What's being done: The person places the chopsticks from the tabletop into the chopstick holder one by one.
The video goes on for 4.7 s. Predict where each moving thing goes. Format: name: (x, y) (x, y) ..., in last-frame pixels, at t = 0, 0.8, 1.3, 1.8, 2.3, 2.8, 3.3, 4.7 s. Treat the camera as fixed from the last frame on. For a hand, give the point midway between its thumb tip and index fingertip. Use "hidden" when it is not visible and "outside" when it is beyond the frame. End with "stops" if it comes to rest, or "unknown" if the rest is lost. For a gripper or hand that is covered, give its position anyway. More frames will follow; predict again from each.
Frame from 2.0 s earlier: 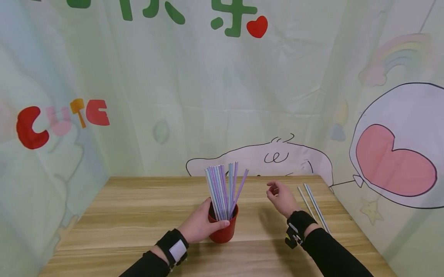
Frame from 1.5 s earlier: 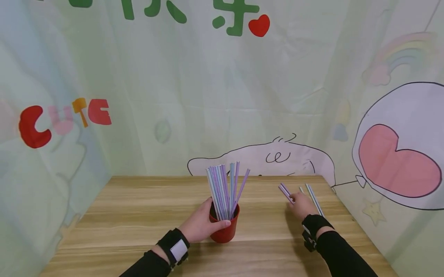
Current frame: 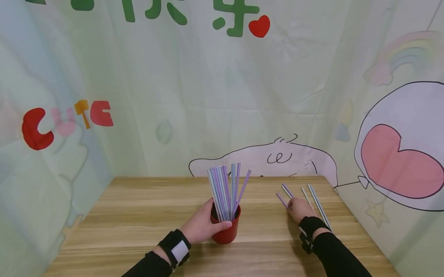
purple chopstick: (293, 213) (283, 198) (269, 186) (261, 174) (253, 178) (248, 187) (244, 193) (242, 197)
right hand: (279, 208) (271, 186) (260, 173) (254, 163) (249, 166) (243, 176) (237, 187) (280, 198)

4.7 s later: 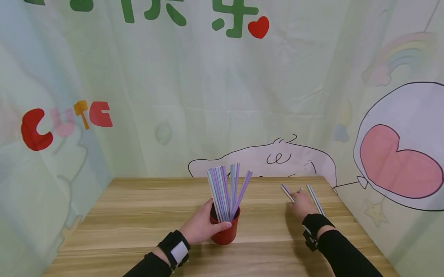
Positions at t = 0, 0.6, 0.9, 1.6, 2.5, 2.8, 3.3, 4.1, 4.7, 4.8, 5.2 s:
pale green chopstick: (300, 210) (300, 210) (300, 209) (293, 215) (286, 205) (279, 193) (266, 180) (252, 180) (246, 190) (246, 192) (242, 200)
right hand: (279, 198) (285, 204) (285, 205) (279, 209) (272, 194) (269, 182) (259, 169) (246, 170) (240, 183) (240, 185) (238, 192)

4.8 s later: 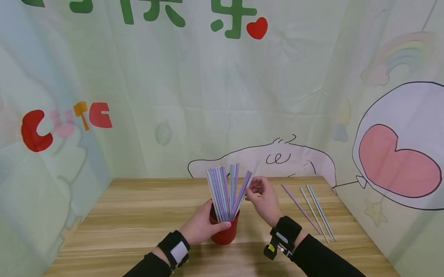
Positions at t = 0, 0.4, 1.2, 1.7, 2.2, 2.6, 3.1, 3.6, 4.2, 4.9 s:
purple chopstick: (301, 209) (301, 209) (301, 209) (301, 209) (300, 207) (298, 210) (292, 215) (289, 212) (275, 195) (265, 175)
right hand: (239, 186) (237, 193) (258, 197) (282, 200) (285, 203) (283, 206) (278, 209) (274, 199) (267, 181) (260, 167)

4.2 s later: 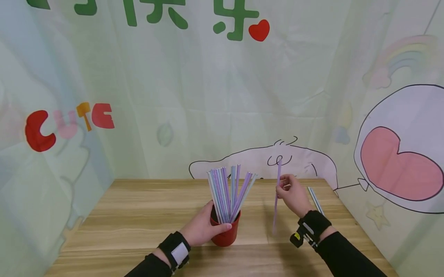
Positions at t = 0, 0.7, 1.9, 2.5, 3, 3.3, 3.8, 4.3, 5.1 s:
purple chopstick: (277, 196) (267, 177) (248, 192) (242, 201) (242, 201) hidden hidden hidden hidden
pale green chopstick: (315, 217) (315, 217) (315, 217) (315, 217) (315, 217) (315, 217) (315, 216) (314, 216) (304, 223)
right hand: (268, 183) (261, 169) (243, 185) (240, 195) (262, 198) (281, 199) (298, 206) (299, 210) (290, 212)

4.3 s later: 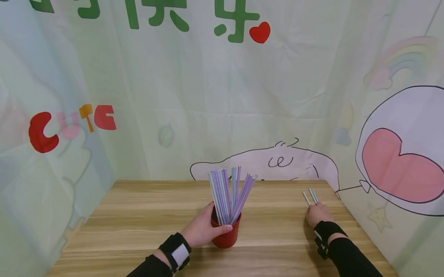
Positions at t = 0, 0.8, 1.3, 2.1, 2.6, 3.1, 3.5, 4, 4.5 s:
pale green chopstick: (316, 218) (306, 224) (297, 224) (276, 195) (264, 182) (255, 180) (250, 188) (246, 196) (244, 202)
right hand: (301, 212) (291, 214) (283, 212) (268, 179) (260, 167) (251, 169) (246, 178) (241, 189) (239, 197)

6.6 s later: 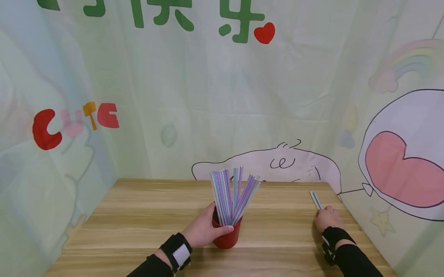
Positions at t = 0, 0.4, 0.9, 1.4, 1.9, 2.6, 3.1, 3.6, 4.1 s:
pale green chopstick: (323, 217) (316, 223) (312, 225) (301, 209) (280, 193) (262, 185) (256, 187) (253, 194) (250, 202)
right hand: (308, 214) (304, 218) (300, 215) (290, 198) (274, 181) (257, 176) (250, 178) (247, 187) (243, 195)

